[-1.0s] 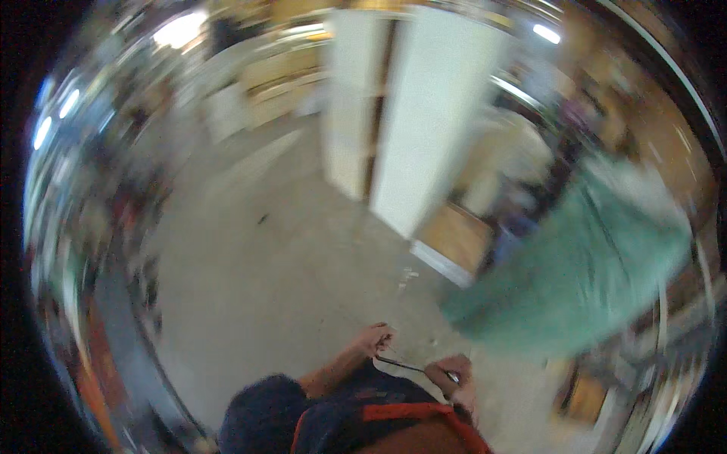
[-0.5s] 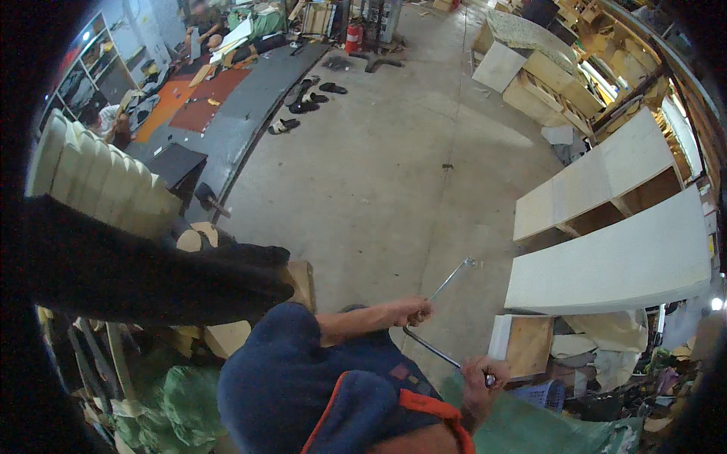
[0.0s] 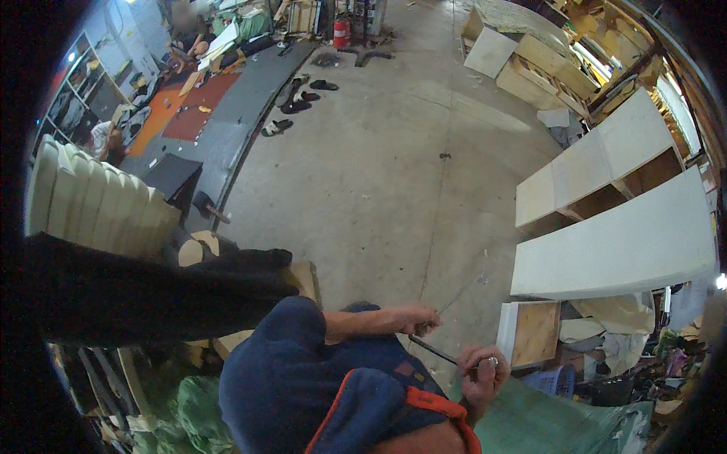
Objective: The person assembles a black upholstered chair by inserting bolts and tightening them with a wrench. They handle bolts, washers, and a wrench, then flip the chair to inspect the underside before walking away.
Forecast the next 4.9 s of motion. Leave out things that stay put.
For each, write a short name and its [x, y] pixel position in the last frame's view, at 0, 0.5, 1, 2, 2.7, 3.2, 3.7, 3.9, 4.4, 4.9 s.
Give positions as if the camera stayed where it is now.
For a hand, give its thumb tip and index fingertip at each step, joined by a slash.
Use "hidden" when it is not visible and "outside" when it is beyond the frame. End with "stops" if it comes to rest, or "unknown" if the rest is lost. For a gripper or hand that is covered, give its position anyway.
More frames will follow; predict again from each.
left hand: [441, 322]/[436, 323] [435, 317]/[437, 314] [431, 309]/[432, 307] [430, 310]/[429, 311] [431, 312]/[430, 316] [430, 307]/[429, 309] stops
right hand: [483, 363]/[470, 363] [493, 360]/[492, 370] [474, 360]/[474, 366] [497, 359]/[491, 359] [490, 360]/[483, 371] [483, 355]/[477, 361] [485, 358]/[479, 374] [487, 357]/[480, 375] [480, 360]/[477, 364] [481, 355]/[479, 358]

